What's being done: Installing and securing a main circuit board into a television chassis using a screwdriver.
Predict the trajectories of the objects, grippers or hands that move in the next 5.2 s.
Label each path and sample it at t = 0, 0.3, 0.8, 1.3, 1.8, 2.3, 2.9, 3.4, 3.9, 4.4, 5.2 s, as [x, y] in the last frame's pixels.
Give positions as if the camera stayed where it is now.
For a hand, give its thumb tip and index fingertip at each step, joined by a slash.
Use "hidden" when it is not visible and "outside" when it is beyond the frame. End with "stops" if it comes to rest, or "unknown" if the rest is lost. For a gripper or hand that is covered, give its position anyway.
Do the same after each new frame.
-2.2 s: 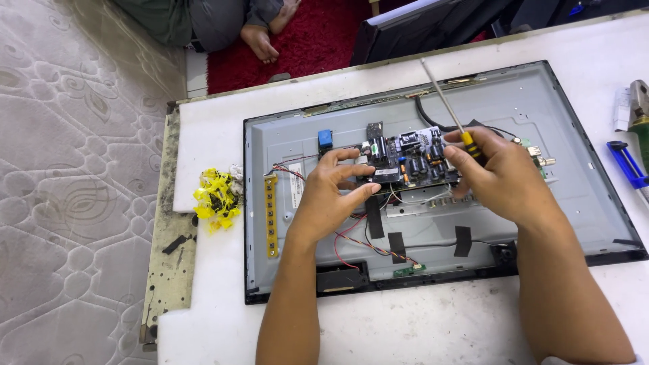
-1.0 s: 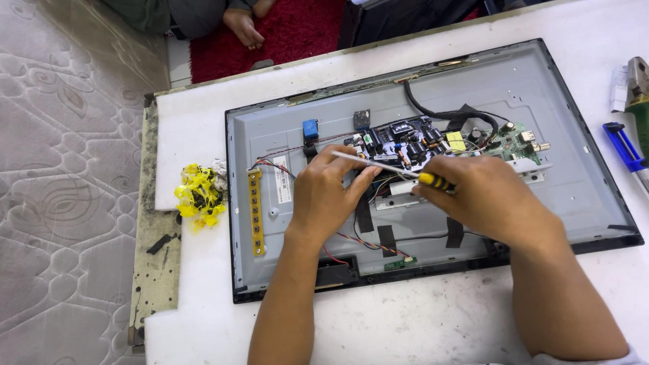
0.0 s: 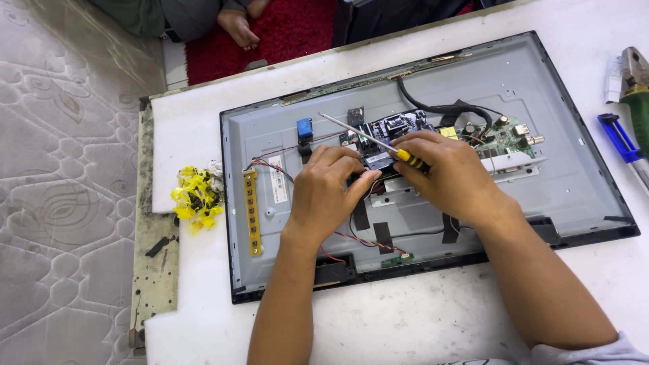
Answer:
yellow and black screwdriver: [393, 151] [390, 154] [388, 151] [393, 155] [395, 156] [419, 155] [471, 123] [436, 121] [413, 113] [388, 108] [401, 101]
left hand: [375, 172]/[362, 171] [375, 176]/[364, 148] [376, 171]/[368, 165] [379, 215]/[384, 182] [352, 200]/[385, 177] [356, 208]/[387, 181] [366, 216]/[388, 183] stops
right hand: [397, 165]/[394, 150] [399, 164]/[394, 152] [399, 167]/[397, 155] [401, 170]/[400, 160] [403, 172]/[402, 160] [442, 183]/[428, 153] [536, 81]/[551, 62] [466, 68]/[477, 52] [431, 59]/[427, 31] [381, 49]/[375, 13] [412, 34]/[413, 5]

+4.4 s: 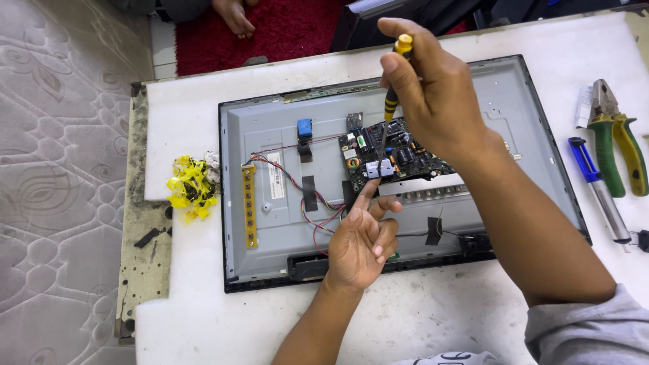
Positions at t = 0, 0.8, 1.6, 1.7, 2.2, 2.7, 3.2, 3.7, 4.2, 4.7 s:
yellow and black screwdriver: [388, 114] [401, 108] [401, 111] [401, 111] [390, 111] [384, 109] [384, 109] [383, 114] stops
left hand: [360, 210]/[379, 183] [361, 211]/[380, 182] [355, 211]/[378, 182] [356, 212]/[377, 183] [355, 211]/[378, 181] [355, 210]/[376, 181] [355, 209]/[376, 180] [354, 208]/[377, 180] [350, 204]/[375, 181] [345, 201]/[375, 181]
right hand: [388, 60]/[384, 25] [416, 49]/[420, 24] [411, 62]/[424, 23] [412, 64]/[423, 24] [382, 68]/[406, 30] [381, 62]/[387, 28] [367, 63]/[389, 3] [362, 73]/[375, 40] [376, 71]/[372, 49] [352, 75]/[391, 49]

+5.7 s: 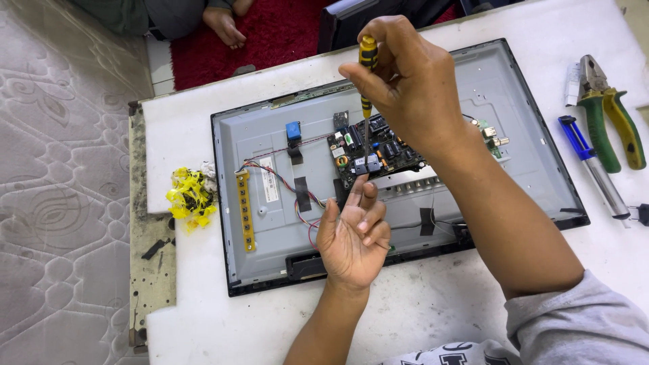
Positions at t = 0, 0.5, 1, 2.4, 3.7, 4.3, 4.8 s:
yellow and black screwdriver: [366, 113] [381, 105] [367, 109] [360, 110] [355, 114] stops
left hand: [333, 200]/[363, 179] [351, 202]/[369, 172] [359, 202]/[366, 179] [351, 200]/[371, 176] [342, 202]/[368, 176] stops
right hand: [340, 69]/[370, 42] [380, 48]/[385, 13] [365, 58]/[357, 34] [347, 72]/[344, 41] [351, 61]/[334, 35] [334, 74]/[354, 52] [335, 64]/[346, 43]

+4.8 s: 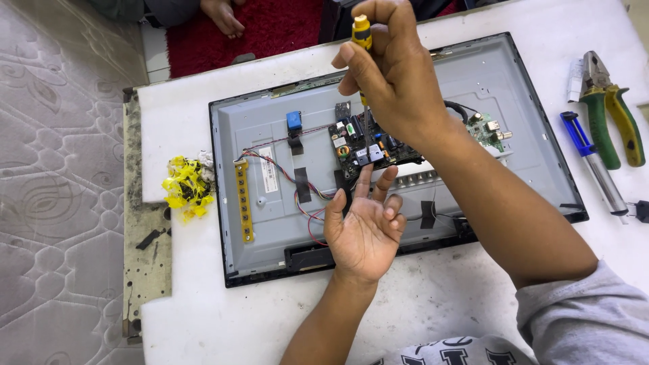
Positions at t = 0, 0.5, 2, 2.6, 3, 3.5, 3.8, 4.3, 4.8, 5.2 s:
yellow and black screwdriver: [364, 100] [366, 103] [363, 101] [366, 103] [361, 102] [359, 103] [362, 101] [364, 105] [362, 103] [382, 85]
right hand: [345, 46]/[356, 24] [355, 48]/[347, 36] [348, 52]/[348, 31] [340, 53]/[361, 26] [347, 58]/[338, 30] [329, 60]/[352, 26] [336, 55]/[357, 29] [357, 49]/[345, 38] [340, 46]/[361, 33] [379, 12]/[378, 24]

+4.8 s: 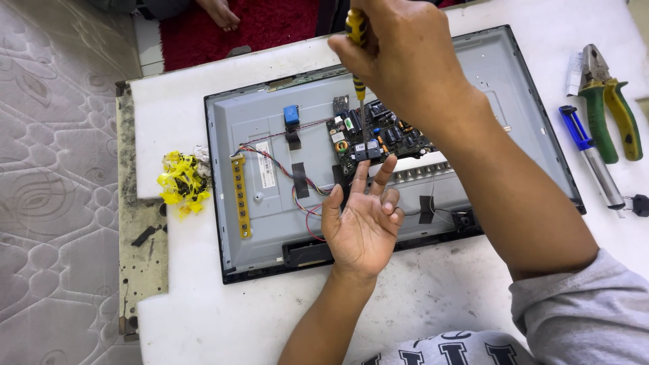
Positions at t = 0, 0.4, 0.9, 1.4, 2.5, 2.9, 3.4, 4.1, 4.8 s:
yellow and black screwdriver: [361, 95] [382, 78] [368, 81] [372, 84] [360, 97] [354, 95] [358, 100] [361, 97] [362, 94]
black circuit board: [375, 132] [377, 130] [376, 129] [376, 129] [374, 135] [374, 136] [381, 141] [388, 137] [379, 136]
left hand: [341, 187]/[368, 162] [343, 188]/[368, 157] [343, 187]/[369, 157] [343, 187]/[367, 157] [366, 181]/[363, 157] [367, 179]/[364, 157] [376, 135]/[352, 118] [366, 125]/[363, 115] [368, 166]/[367, 142]
right hand: [339, 36]/[361, 23] [379, 2]/[378, 14] [362, 28]/[374, 28] [361, 28]/[377, 9] [344, 56]/[339, 22] [331, 59]/[336, 19] [332, 54]/[343, 16] [341, 48]/[351, 41] [339, 44]/[365, 53]

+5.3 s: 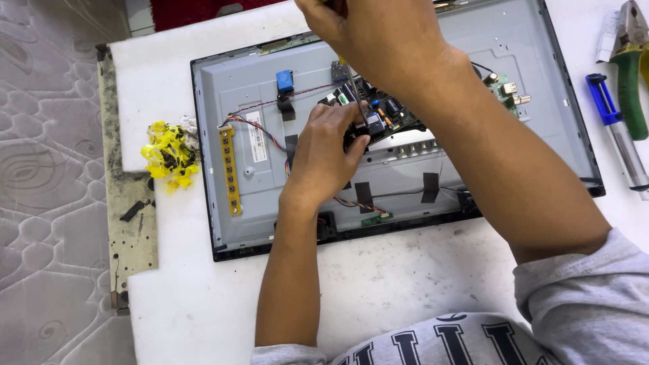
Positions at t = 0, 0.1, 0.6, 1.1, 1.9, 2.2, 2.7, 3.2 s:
yellow and black screwdriver: [344, 61] [360, 69] [470, 122] [452, 150] [439, 172] [438, 171] [440, 170] [446, 163]

